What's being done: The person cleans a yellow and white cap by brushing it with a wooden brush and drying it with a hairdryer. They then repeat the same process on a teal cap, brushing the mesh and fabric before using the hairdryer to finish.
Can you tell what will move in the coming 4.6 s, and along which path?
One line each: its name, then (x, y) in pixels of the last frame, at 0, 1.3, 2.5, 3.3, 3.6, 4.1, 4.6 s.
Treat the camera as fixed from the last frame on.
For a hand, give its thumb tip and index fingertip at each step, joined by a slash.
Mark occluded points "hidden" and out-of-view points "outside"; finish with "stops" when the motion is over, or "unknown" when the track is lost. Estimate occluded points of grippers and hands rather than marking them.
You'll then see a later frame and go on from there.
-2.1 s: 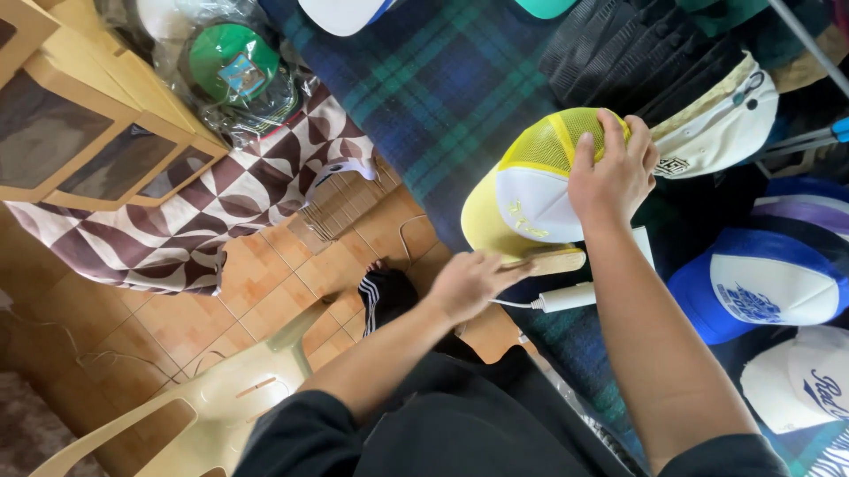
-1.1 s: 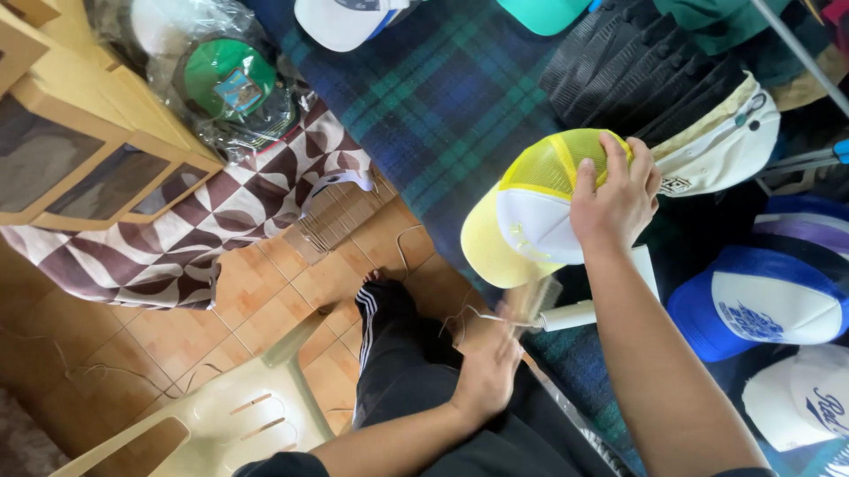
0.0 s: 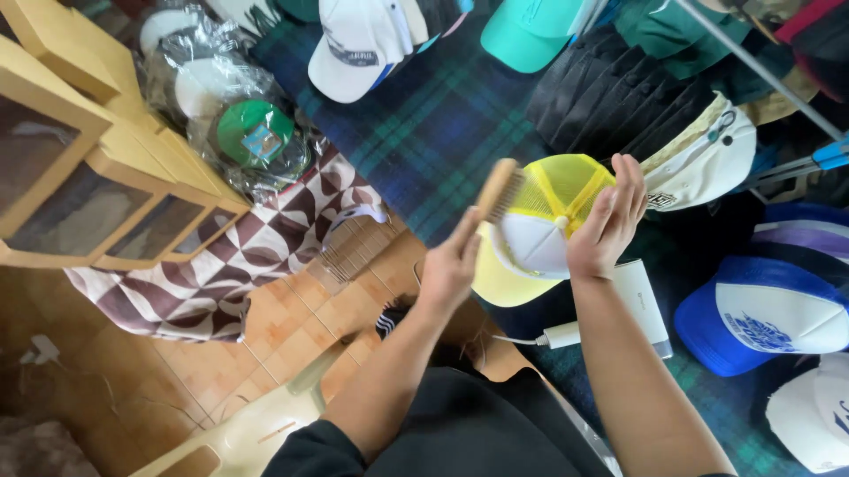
yellow and white mesh cap: (544, 225) (519, 243) (522, 209) (523, 245) (534, 250) (532, 245) (539, 234)
wooden brush: (492, 199) (556, 123) hidden (559, 120) (470, 167) (494, 168) (494, 168)
left hand: (480, 245)/(475, 211) (487, 148)/(500, 136) (598, 299)/(587, 288) (489, 147)/(499, 142) (450, 207)/(449, 219) (452, 196)/(453, 195) (508, 189)/(524, 164)
right hand: (616, 190)/(613, 156) (485, 305)/(514, 309) (483, 300)/(485, 300) (491, 304)/(493, 305) (527, 293)/(548, 290) (552, 298)/(577, 293) (568, 297)/(607, 262)

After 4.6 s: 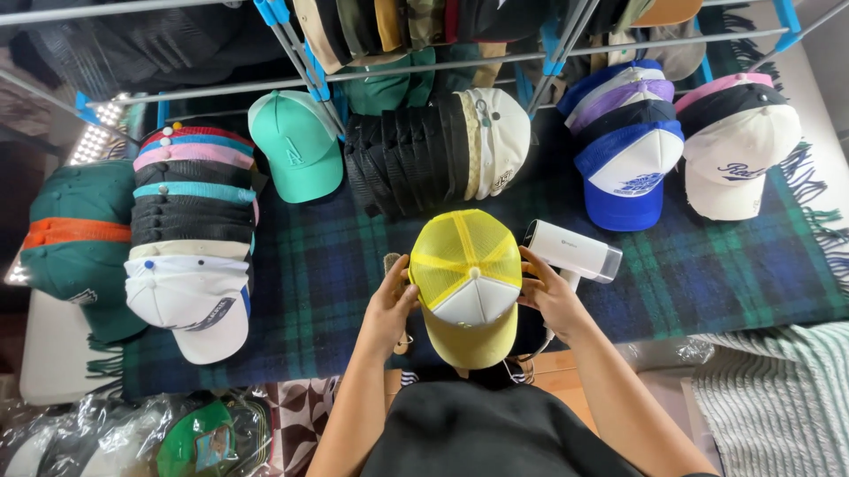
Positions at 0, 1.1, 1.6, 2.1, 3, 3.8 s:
yellow and white mesh cap: (466, 285) (488, 311) (495, 361) (475, 324) (475, 311) (469, 309)
left hand: (415, 287)/(404, 258) (426, 314)/(425, 292) (430, 353)/(423, 355) (412, 300)/(411, 297) (475, 290)/(405, 283) (403, 268)/(409, 263)
right hand: (528, 298)/(521, 249) (550, 283)/(534, 268) (561, 316)/(552, 323) (522, 283)/(515, 277) (525, 273)/(538, 261) (520, 251)/(510, 260)

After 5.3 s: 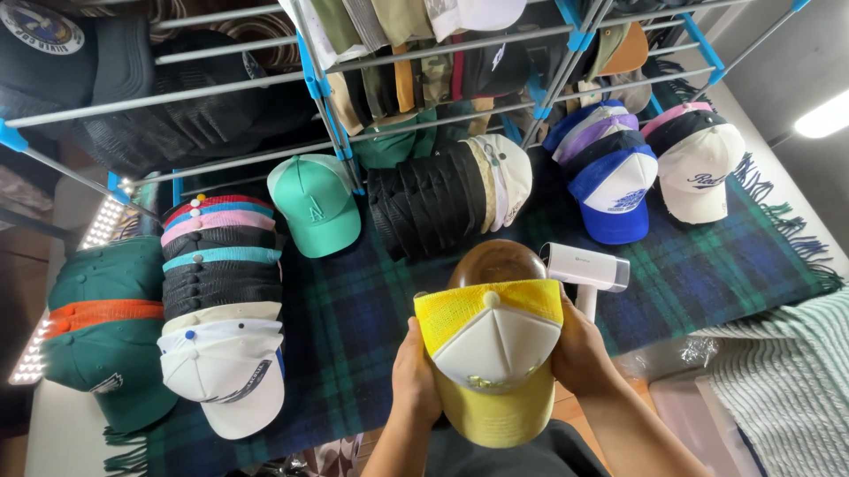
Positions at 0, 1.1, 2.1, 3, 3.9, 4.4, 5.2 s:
yellow and white mesh cap: (491, 358) (661, 220) (615, 208) (624, 196) stops
left hand: (409, 321)/(450, 324) (668, 208)/(631, 189) (623, 215)/(580, 210) (628, 201)/(585, 191) (620, 206)/(577, 199) (633, 213)/(591, 196) (623, 210)/(605, 195)
right hand: (558, 285)/(537, 294) (698, 243)/(694, 220) (645, 225)/(648, 210) (654, 199)/(655, 179) (649, 202)/(650, 184) (649, 205)/(652, 191) (670, 225)/(653, 211)

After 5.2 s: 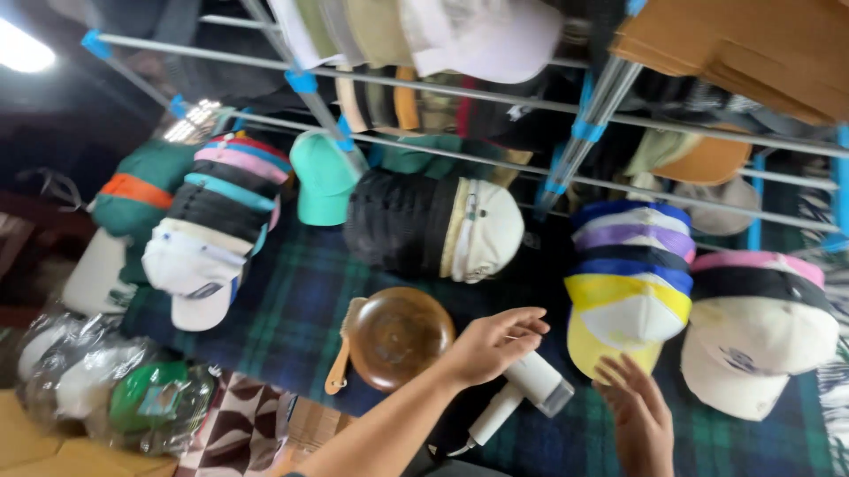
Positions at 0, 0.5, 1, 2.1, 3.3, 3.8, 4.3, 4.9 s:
wooden brush: (344, 347) (344, 347) (344, 347) (344, 347) (344, 347) (344, 347) (355, 330) (340, 327)
teal mesh cap: (325, 176) (325, 176) (325, 176) (370, 337) (408, 343) (408, 343) (394, 347) (403, 353)
left hand: (535, 340)/(542, 313) (338, 310)/(350, 297) (246, 281)/(261, 272) (292, 295)/(324, 278) (368, 373)/(358, 354) (381, 387)/(357, 345) (359, 368)/(337, 340) (331, 369)/(333, 337)
right hand: (620, 387)/(620, 359) (401, 309)/(396, 285) (333, 239)/(341, 243) (358, 449)/(357, 435) (435, 284)/(424, 287) (427, 295)/(418, 281) (392, 320)/(390, 292) (391, 310)/(389, 290)

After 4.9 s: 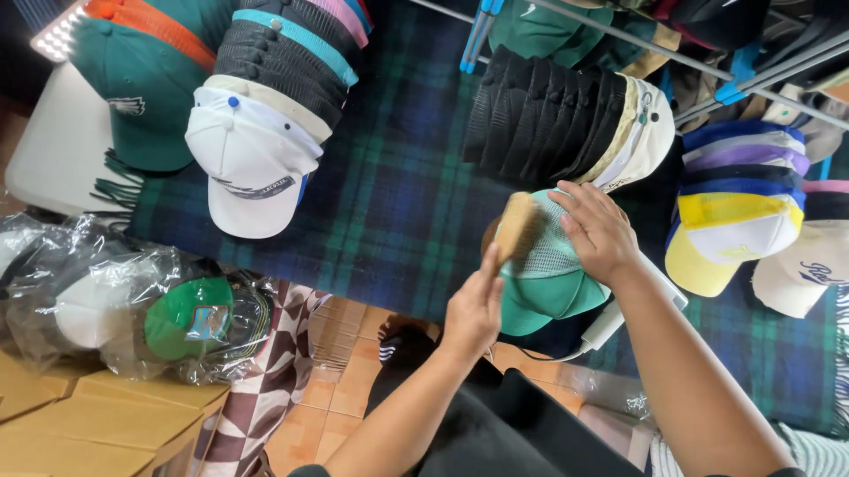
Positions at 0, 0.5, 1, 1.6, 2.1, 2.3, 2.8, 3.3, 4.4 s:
wooden brush: (508, 235) (465, 220) (477, 235) (578, 257) (597, 165) (514, 193) (496, 277) (464, 316) (520, 329)
teal mesh cap: (547, 265) (539, 264) (542, 264) (561, 277) (569, 265) (571, 265) (566, 267) (542, 284) (557, 283)
left hand: (499, 281)/(494, 246) (461, 254)/(459, 225) (471, 268)/(469, 244) (541, 300)/(561, 272) (578, 198)/(584, 169) (505, 208)/(504, 192) (499, 327)/(486, 300) (484, 351)/(461, 328) (540, 368)/(528, 360)
right hand: (563, 217)/(550, 195) (560, 206)/(553, 189) (607, 194)/(584, 176) (554, 294)/(610, 221) (555, 294)/(608, 215) (556, 292)/(611, 214) (562, 288)/(614, 205) (533, 245)/(526, 203) (535, 244)/(532, 204)

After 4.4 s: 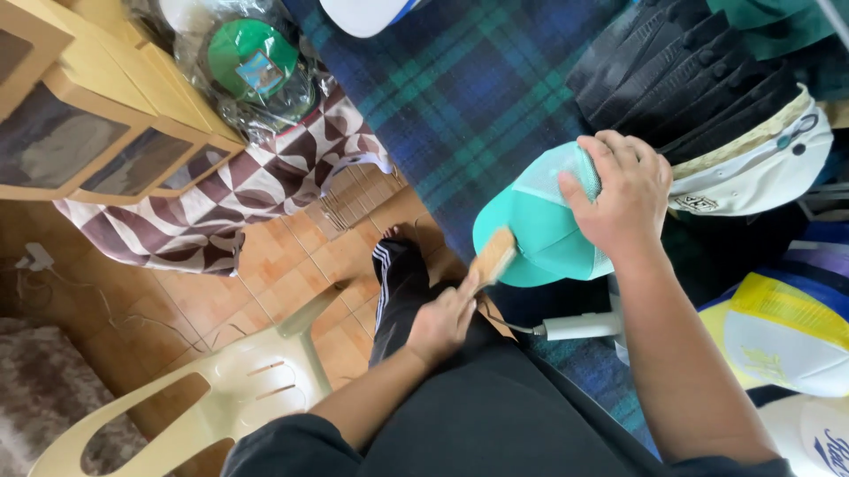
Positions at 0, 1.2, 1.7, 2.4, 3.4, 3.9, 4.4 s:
wooden brush: (488, 262) (654, 247) (648, 254) (555, 117) (621, 265) (557, 291) (632, 240)
teal mesh cap: (547, 220) (619, 230) (605, 185) (578, 194) (614, 221) (609, 242) (608, 246)
left hand: (478, 303)/(474, 293) (588, 272)/(630, 253) (561, 236)/(596, 228) (500, 207)/(528, 206) (577, 194)/(595, 188) (632, 209)/(668, 195) (627, 208)/(667, 193)
right hand: (557, 176)/(585, 140) (607, 285)/(615, 267) (598, 263)/(598, 269) (579, 139)/(562, 146) (605, 296)/(614, 282) (537, 325)/(552, 310) (615, 270)/(631, 256)

